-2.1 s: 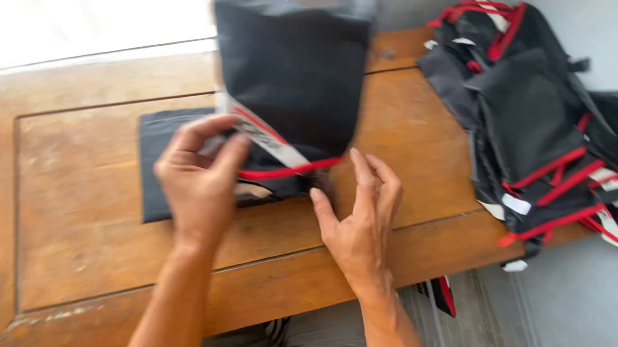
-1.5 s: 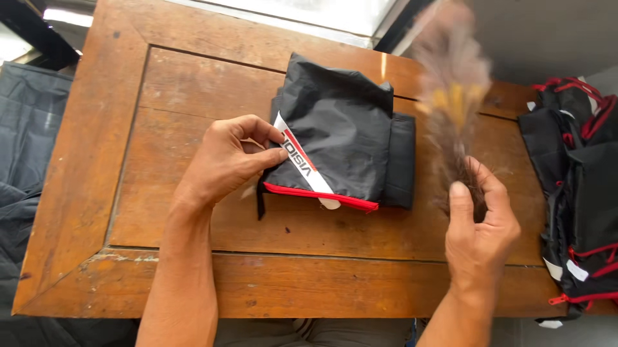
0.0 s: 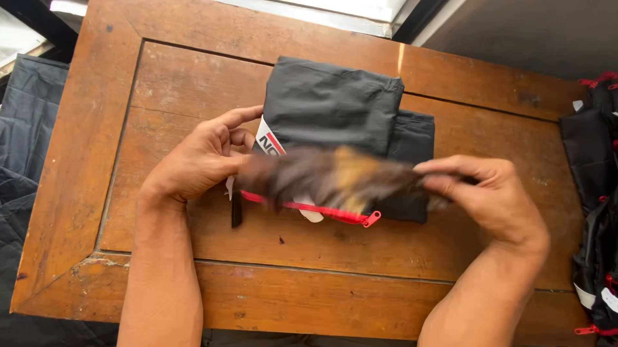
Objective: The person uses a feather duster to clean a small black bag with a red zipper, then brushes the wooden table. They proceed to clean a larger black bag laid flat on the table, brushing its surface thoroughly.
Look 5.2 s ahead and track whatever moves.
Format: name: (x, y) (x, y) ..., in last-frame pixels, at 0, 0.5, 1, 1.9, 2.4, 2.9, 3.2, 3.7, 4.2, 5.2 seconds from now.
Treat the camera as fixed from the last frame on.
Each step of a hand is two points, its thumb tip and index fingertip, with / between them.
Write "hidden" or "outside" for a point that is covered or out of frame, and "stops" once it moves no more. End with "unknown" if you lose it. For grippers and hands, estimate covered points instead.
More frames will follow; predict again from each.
small black pouch with red zipper: (323, 130) (319, 150) (320, 142) (313, 163) (508, 73) (328, 116) (319, 138) (321, 157) (326, 120) (334, 138)
brown and yellow feather duster: (348, 180) (395, 94) (425, 77) (374, 92) (549, 44) (345, 153) (372, 98) (346, 97) (366, 156) (346, 140)
left hand: (261, 163)/(269, 110) (265, 163)/(274, 115) (265, 167)/(274, 122) (287, 101)/(281, 79) (345, 133)/(359, 130) (287, 179)/(286, 201) (283, 184)/(317, 180) (285, 216)/(280, 228) (308, 212)/(292, 195) (306, 197)/(291, 192)
right hand: (425, 186)/(419, 169) (454, 143)/(457, 130) (457, 125)/(464, 113) (431, 140)/(426, 130) (541, 119)/(540, 130) (420, 169)/(418, 154) (442, 147)/(448, 131) (412, 148)/(415, 133) (444, 183)/(442, 169) (420, 163)/(418, 151)

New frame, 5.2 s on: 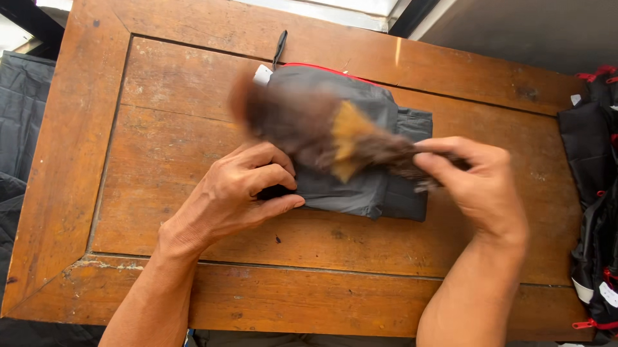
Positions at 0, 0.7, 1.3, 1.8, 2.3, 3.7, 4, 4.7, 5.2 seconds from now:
small black pouch with red zipper: (330, 135) (200, 138) (185, 145) stops
folded black fabric bag: (408, 188) (408, 188) (345, 153) (355, 157) (372, 126) (340, 128) (335, 120) (338, 140) (327, 131)
brown and yellow feather duster: (343, 137) (437, 98) (445, 108) stops
left hand: (303, 196)/(287, 190) (195, 160)/(164, 171) (249, 147)/(233, 139) (329, 146)/(321, 118) (309, 155)/(287, 100) (319, 116)/(300, 130) (315, 136)/(318, 95) (291, 110)/(285, 90) (296, 111)/(282, 80)
right hand: (419, 159)/(416, 147) (461, 163)/(474, 143) (398, 147)/(424, 150) (403, 156)/(444, 167) (441, 166)/(457, 117) (365, 158)/(341, 121) (366, 139)/(369, 111) (373, 168)/(363, 118) (376, 145)/(376, 101)

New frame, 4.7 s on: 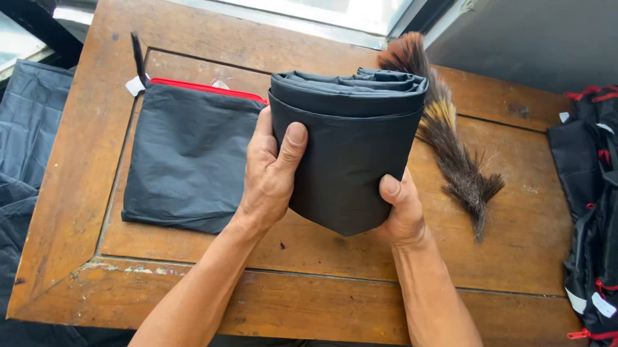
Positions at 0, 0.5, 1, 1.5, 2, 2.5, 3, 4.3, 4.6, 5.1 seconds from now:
small black pouch with red zipper: (193, 156) (193, 156) (193, 156) (193, 156) (193, 156) (182, 139) (299, 95) (305, 59) (309, 80) (299, 80)
folded black fabric bag: (345, 149) (330, 141) (347, 154) (351, 155) (347, 159) (398, 137) (398, 144) (328, 204) (330, 204) (357, 183)
left hand: (302, 121)/(296, 102) (307, 121)/(294, 93) (308, 135)/(296, 87) (292, 128)/(308, 88) (289, 116)/(309, 86) (279, 113)/(255, 129) (306, 148)/(307, 144) (287, 115)/(287, 111) (284, 125)/(304, 124) (293, 140)/(311, 114)
right hand: (377, 176)/(368, 130) (380, 155)/(380, 113) (339, 216)/(351, 143) (351, 213)/(359, 142) (352, 206)/(356, 140) (397, 164)/(419, 113) (399, 166)/(426, 118) (353, 242)/(314, 181) (367, 231)/(315, 176) (396, 200)/(343, 160)

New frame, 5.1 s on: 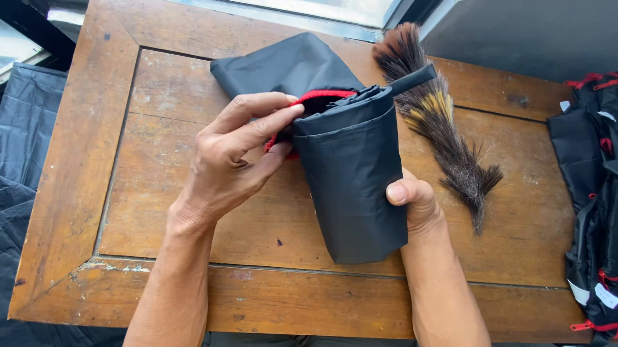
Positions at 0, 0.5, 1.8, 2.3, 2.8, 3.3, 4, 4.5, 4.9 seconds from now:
small black pouch with red zipper: (288, 75) (291, 91) (335, 59) (345, 65) (343, 90) (355, 98) (345, 123) (337, 111) (341, 107)
folded black fabric bag: (352, 178) (335, 202) (347, 183) (351, 180) (352, 216) hidden hidden hidden hidden
left hand: (284, 135)/(300, 108) (279, 120)/(278, 112) (277, 121)/(281, 123) (293, 146)/(276, 146) (297, 167)/(260, 88) (332, 203)/(275, 101) (306, 203)/(282, 97) (316, 176)/(269, 72) (313, 160)/(320, 99)
right hand: (388, 193)/(336, 155) (367, 231)/(325, 165) (380, 188)/(348, 147) (371, 192)/(356, 136) (382, 203)/(362, 146) (400, 224)/(398, 110) (341, 195)/(348, 161) (333, 182)/(359, 135) (368, 169)/(373, 107)

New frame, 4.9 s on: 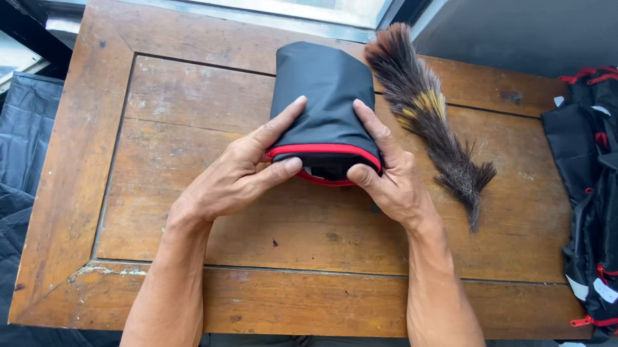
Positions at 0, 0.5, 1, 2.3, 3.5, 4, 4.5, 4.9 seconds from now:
small black pouch with red zipper: (323, 108) (325, 100) (349, 98) (295, 93) (320, 117) (333, 119) (338, 159) (337, 135)
folded black fabric bag: hidden hidden hidden hidden hidden hidden (344, 159) (354, 116)
left hand: (297, 162)/(303, 101) (297, 136)/(300, 111) (319, 163)/(331, 123) (333, 160)/(328, 136) (281, 146)/(256, 151) (331, 188)/(318, 215) (283, 101)/(243, 133) (276, 144)/(259, 61)
right hand: (353, 169)/(358, 108) (347, 139)/(354, 117) (320, 163)/(350, 118) (333, 162)/(337, 165) (374, 149)/(384, 150) (364, 151)/(351, 149) (369, 247)/(423, 70) (358, 184)/(390, 66)

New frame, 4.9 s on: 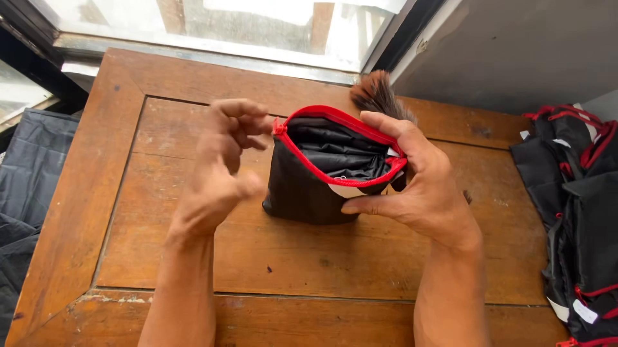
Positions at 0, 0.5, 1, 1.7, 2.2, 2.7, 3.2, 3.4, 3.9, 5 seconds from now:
small black pouch with red zipper: (323, 172) (329, 191) (344, 200) (334, 221) (357, 221) (361, 224) (356, 224) (348, 206) (316, 176) (320, 192)
left hand: (271, 181)/(258, 113) (332, 184)/(319, 157) (338, 184)/(338, 148) (355, 208)/(319, 149) (361, 208)/(357, 192) (357, 202)/(355, 194) (348, 202)/(349, 194) (322, 179)/(321, 177) (256, 136)/(257, 133) (320, 159)/(289, 120)
right hand: (343, 214)/(366, 116) (348, 152)/(369, 136) (362, 176)/(380, 146) (339, 196)/(338, 189) (360, 182)/(367, 202) (374, 168)/(381, 198) (377, 167)/(384, 200) (387, 160)/(396, 191) (401, 151)/(412, 157) (342, 145)/(347, 146)

